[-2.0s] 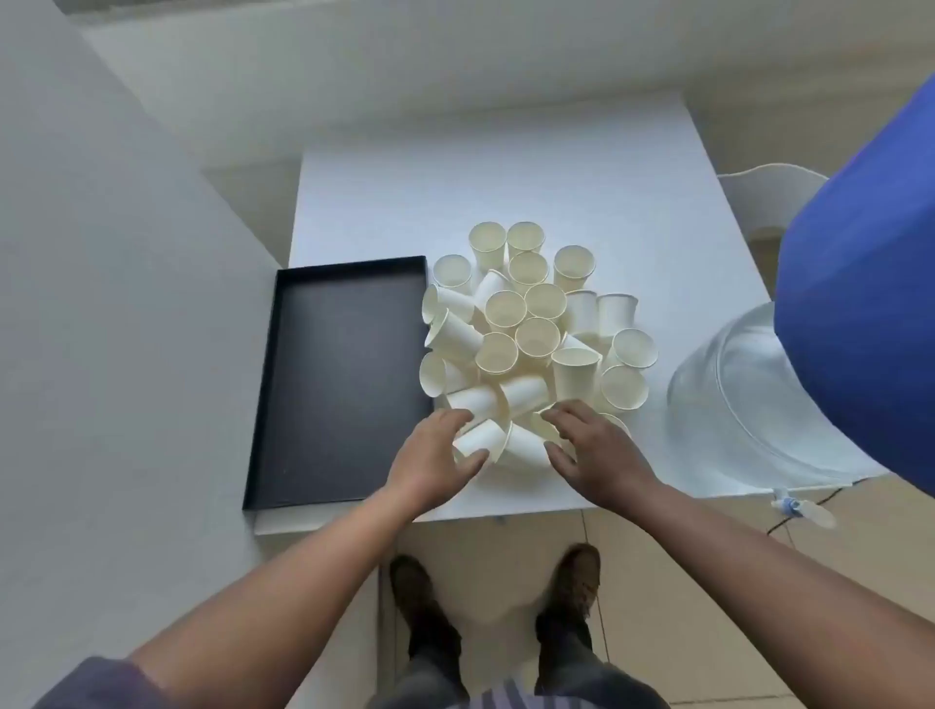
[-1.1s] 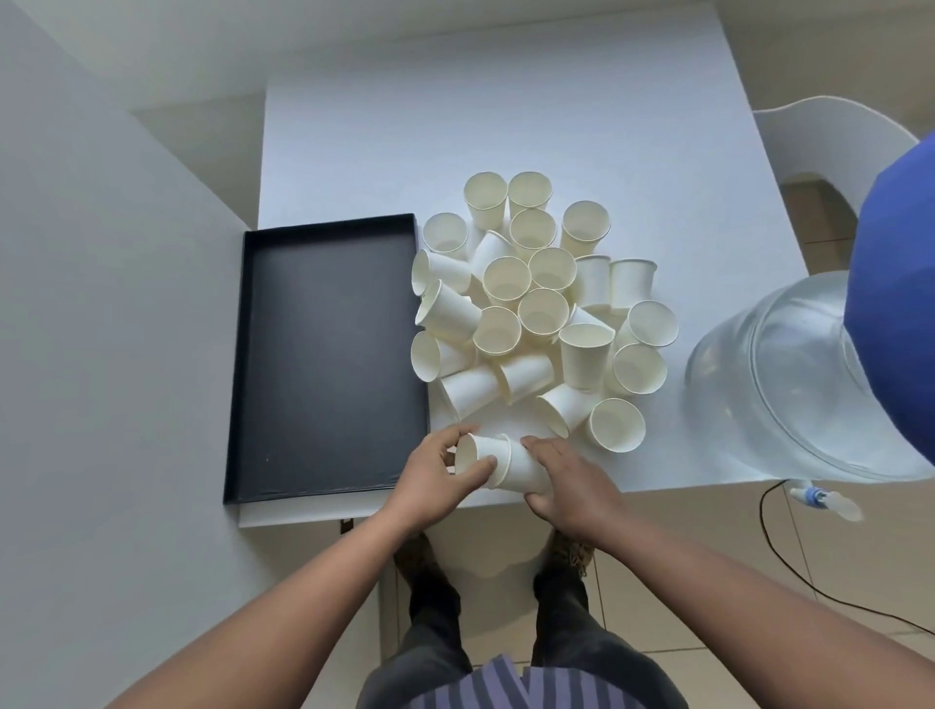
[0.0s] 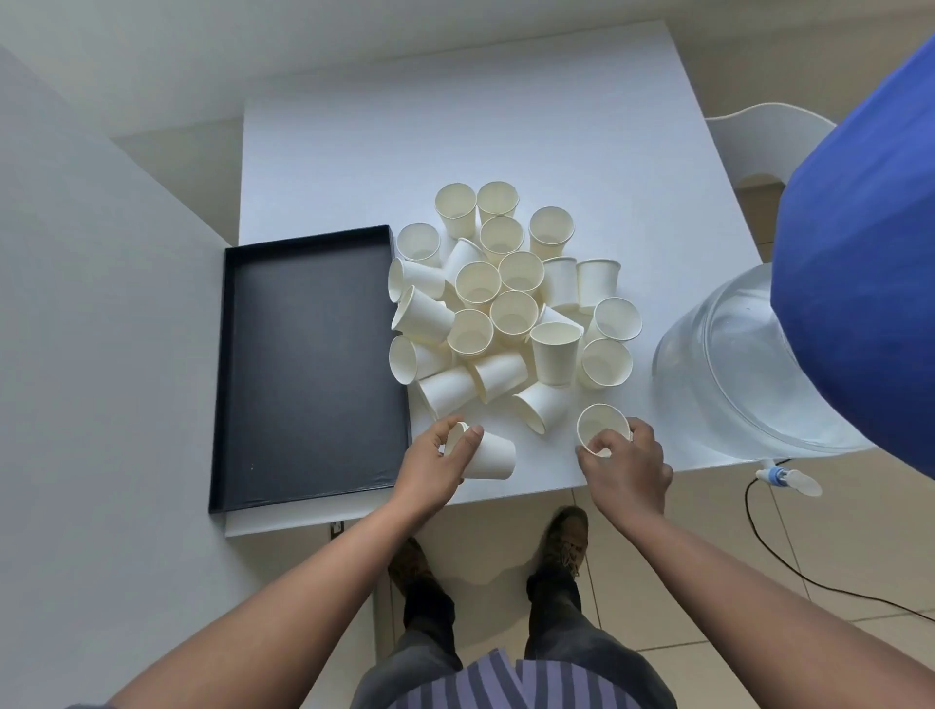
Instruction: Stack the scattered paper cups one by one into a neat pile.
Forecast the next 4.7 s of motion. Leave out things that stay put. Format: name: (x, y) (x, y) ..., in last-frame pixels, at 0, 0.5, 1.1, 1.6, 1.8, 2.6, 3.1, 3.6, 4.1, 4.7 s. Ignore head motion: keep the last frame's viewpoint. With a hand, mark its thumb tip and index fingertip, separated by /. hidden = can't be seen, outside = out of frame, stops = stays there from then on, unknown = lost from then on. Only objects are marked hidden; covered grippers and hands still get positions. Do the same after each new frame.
white paper cup: (482, 453) (488, 443) (519, 453) (506, 440) (500, 438) (469, 437) (490, 451) (471, 451) stops
white paper cup: (602, 430) (572, 457) (548, 459) hidden hidden hidden hidden hidden hidden hidden
white paper cup: (541, 405) (541, 405) (541, 405) (541, 405) (541, 409) (523, 442) hidden hidden hidden hidden
white paper cup: (500, 374) (500, 374) (500, 374) (500, 374) (500, 374) (500, 374) (500, 374) (516, 414) (506, 453) hidden
left hand: (475, 424)/(463, 415) (478, 417)/(467, 407) (543, 460)/(517, 424) (518, 437)/(492, 412) (509, 430)/(487, 409) (460, 416)/(446, 403) (489, 428)/(476, 426) (462, 431)/(458, 431) (473, 435)/(458, 433) (469, 442)/(435, 412)
right hand: (581, 453)/(588, 459) (563, 488)/(584, 444) (535, 484)/(537, 428) (566, 441)/(571, 395) (551, 444)/(565, 412) (541, 469)/(527, 424) (526, 476)/(520, 408) (551, 437)/(539, 403) (520, 470)/(511, 426) (516, 437)/(497, 386)

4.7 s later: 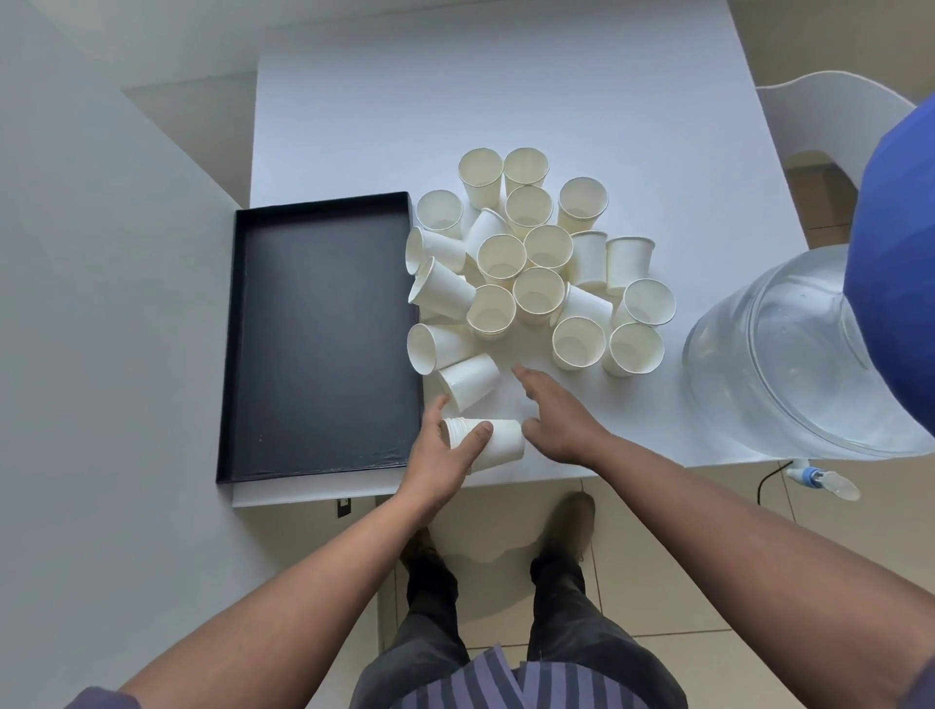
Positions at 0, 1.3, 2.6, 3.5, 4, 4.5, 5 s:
white paper cup: (485, 441) (479, 438) (472, 444) (440, 406) (477, 412) (475, 405) (453, 383)
white paper cup: (469, 380) (546, 422) hidden hidden hidden hidden hidden
white paper cup: (438, 346) (438, 346) (444, 382) (487, 410) hidden hidden hidden
white paper cup: (577, 344) (577, 344) (577, 344) (577, 344) (577, 344) (559, 353) (530, 390)
left hand: (486, 424)/(450, 392) (469, 417)/(462, 415) (486, 462)/(461, 421) (451, 416)/(433, 388) (487, 419)/(459, 393) (484, 410)/(456, 386) (461, 389)/(433, 365)
right hand: (535, 422)/(516, 367) (566, 401)/(556, 403) (472, 401)/(466, 349) (516, 438)/(500, 398) (513, 442)/(495, 385) (570, 376)/(570, 375) (529, 418)/(546, 394)

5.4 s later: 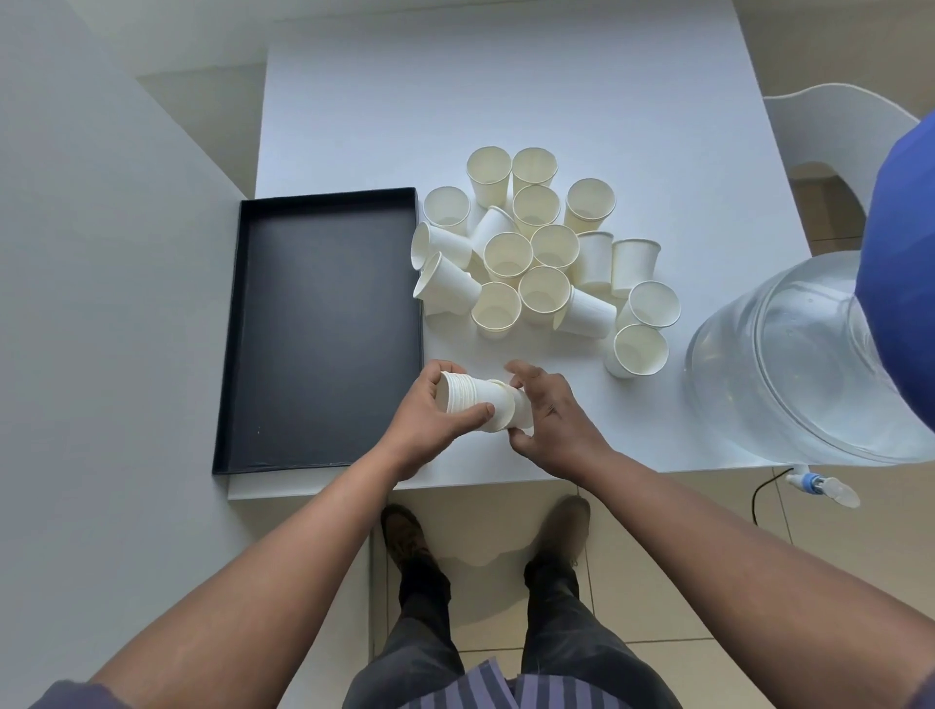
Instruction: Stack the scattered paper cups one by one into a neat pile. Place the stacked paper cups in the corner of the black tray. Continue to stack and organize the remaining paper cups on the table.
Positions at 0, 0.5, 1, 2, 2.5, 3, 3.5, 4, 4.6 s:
white paper cup: (473, 401) (464, 394) (365, 343) (247, 213) (250, 206) stops
white paper cup: (446, 284) (446, 284) (446, 284) (446, 284) (446, 284) (446, 284) (448, 285) (493, 373) (549, 381)
left hand: (489, 410)/(465, 380) (466, 394)/(443, 373) (332, 317)/(339, 329) (270, 254)/(243, 207) (276, 271)/(243, 232) (352, 310)/(359, 281) (434, 300)/(429, 304) (474, 363)/(480, 379) (518, 329)/(491, 284)
right hand: (514, 434)/(507, 369) (475, 421)/(486, 352) (365, 353)/(380, 298) (267, 232)/(244, 209) (302, 254)/(291, 210) (382, 344)/(360, 305) (489, 373)/(481, 350) (505, 346)/(487, 364) (570, 351)/(556, 373)

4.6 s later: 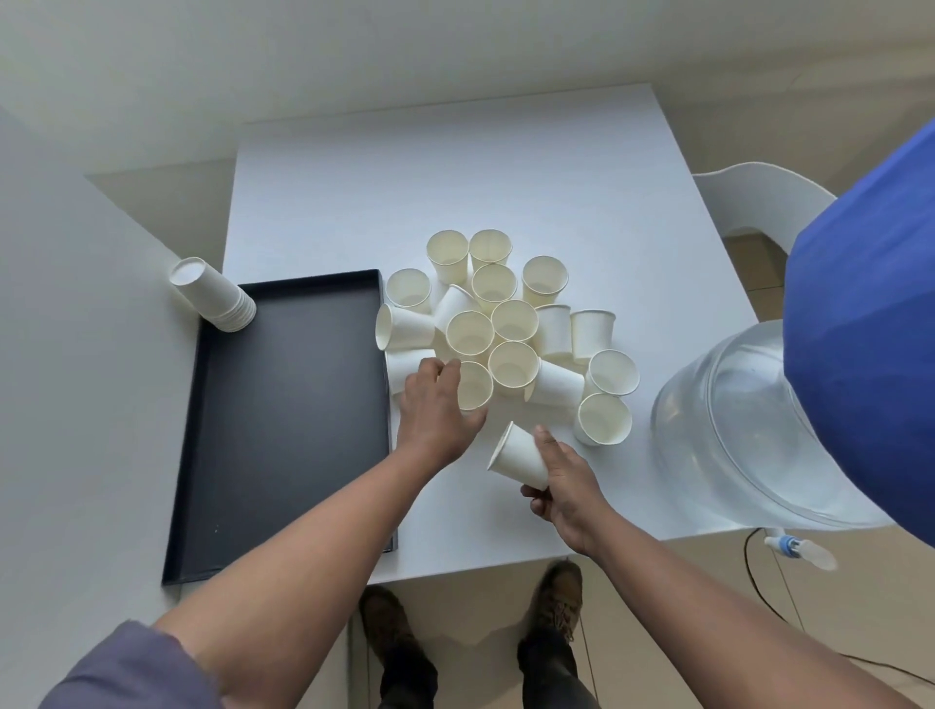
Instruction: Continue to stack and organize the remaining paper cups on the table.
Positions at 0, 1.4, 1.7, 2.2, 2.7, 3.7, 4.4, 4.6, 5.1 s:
white paper cup: (470, 386) (494, 448) (495, 439) (517, 437) (507, 436) (484, 430) stops
white paper cup: (602, 420) (602, 420) (603, 421) (545, 451) hidden hidden hidden hidden hidden
white paper cup: (611, 374) (611, 374) (611, 374) (611, 374) (611, 374) (588, 450) (529, 462) (539, 458) (530, 462)
white paper cup: (555, 383) (555, 383) (555, 383) (555, 383) (555, 383) (539, 431) (534, 411) (535, 410) hidden
left hand: (485, 406)/(455, 361) (494, 461)/(488, 428) (497, 451)/(488, 419) (533, 454)/(517, 407) (511, 447)/(497, 408) (484, 436)/(472, 406) (508, 445)/(488, 419) (503, 446)/(487, 420) (486, 436)/(476, 415)
right hand: (536, 427)/(526, 448) (563, 433)/(629, 428) (575, 426)/(615, 418) (535, 484)/(553, 433) (516, 475)/(553, 405) (563, 465)/(613, 433) (515, 494)/(528, 440) (524, 494)/(538, 436) (525, 494)/(532, 441)

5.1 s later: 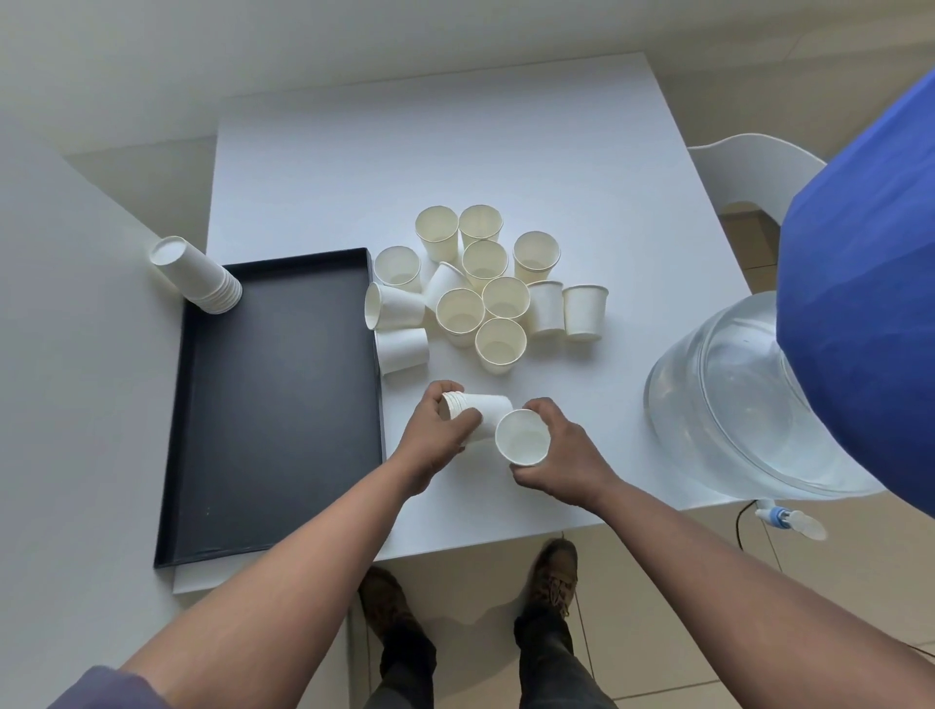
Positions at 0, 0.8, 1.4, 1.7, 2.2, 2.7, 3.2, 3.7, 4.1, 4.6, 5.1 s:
white paper cup: (476, 414) (480, 424) (436, 401) (431, 379) (446, 384) (456, 409) (413, 391) (412, 420) (383, 402) (391, 404) (325, 373)
white paper cup: (522, 439) (494, 442) hidden hidden hidden hidden hidden hidden hidden hidden hidden
white paper cup: (500, 344) (500, 344) (505, 350) (504, 375) (486, 392) hidden hidden hidden hidden hidden hidden
white paper cup: (402, 349) (402, 349) (402, 349) (402, 349) (402, 349) (402, 349) (402, 349) (426, 374) (462, 386) hidden hidden
left hand: (476, 413)/(466, 393) (490, 422)/(478, 396) (438, 407)/(424, 371) (429, 376)/(411, 346) (456, 379)/(439, 352) (461, 415)/(447, 379) (424, 391)/(401, 359) (411, 423)/(408, 384) (376, 403)/(368, 379) (378, 389)/(370, 375) (335, 405)/(306, 361)
right hand: (516, 471)/(522, 418) (484, 456)/(478, 397) (499, 379)/(510, 376) (494, 401)/(520, 380) (480, 422)/(480, 364) (457, 447)/(467, 350) (456, 392)/(445, 340) (432, 358)/(433, 357) (478, 377)/(469, 381) (422, 383)/(410, 391) (323, 380)/(341, 309)

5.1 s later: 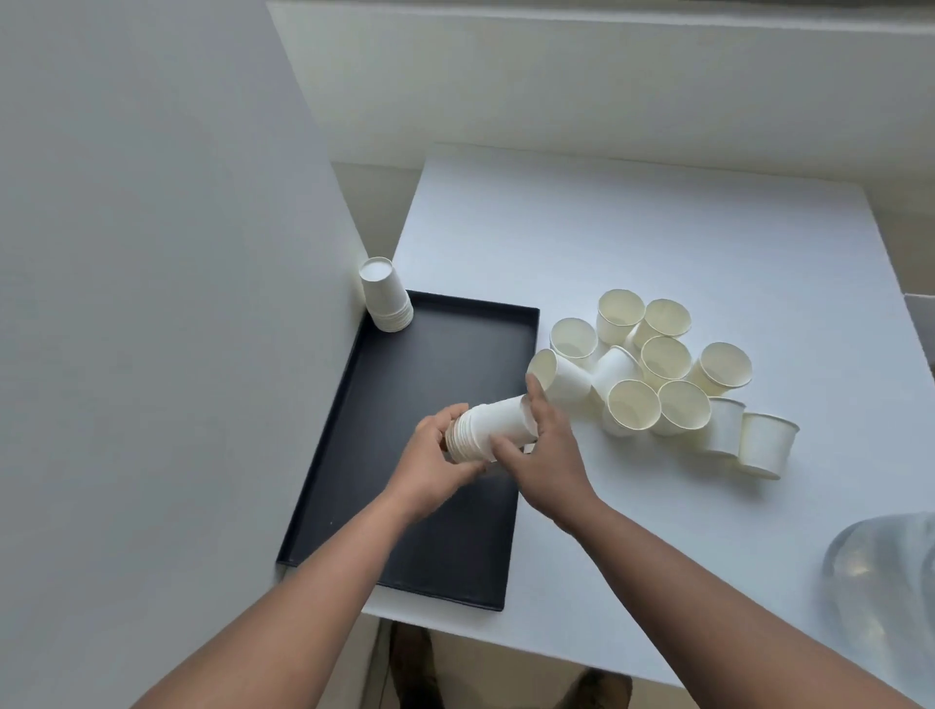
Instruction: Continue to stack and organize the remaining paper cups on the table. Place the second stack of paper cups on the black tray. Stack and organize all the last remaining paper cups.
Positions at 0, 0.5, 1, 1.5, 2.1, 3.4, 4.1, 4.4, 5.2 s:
white paper cup: (491, 428) (402, 364) (369, 334) stops
white paper cup: (560, 376) (560, 376) (560, 376) (560, 376) (558, 391) (616, 471) (608, 469) (612, 461) (637, 471)
white paper cup: (631, 408) (631, 408) (631, 408) (631, 408) (640, 415) (640, 493) hidden hidden hidden
white paper cup: (722, 425) (722, 425) (722, 425) (722, 425) (722, 425) (722, 425) (785, 448) (742, 463) (639, 493)
left hand: (494, 465)/(473, 409) (423, 386)/(401, 376) (392, 362)/(380, 370) (458, 402)/(440, 390) (559, 398)/(559, 408) (641, 494)/(633, 439) (618, 480)/(620, 441) (623, 473)/(622, 435) (658, 454)/(648, 436)
right hand: (494, 438)/(529, 373) (413, 398)/(419, 364) (392, 375)/(367, 361) (489, 403)/(474, 385) (644, 444)/(640, 441) (612, 506)/(649, 431) (768, 456)/(840, 444) (734, 475)/(790, 447) (647, 516)/(653, 463)

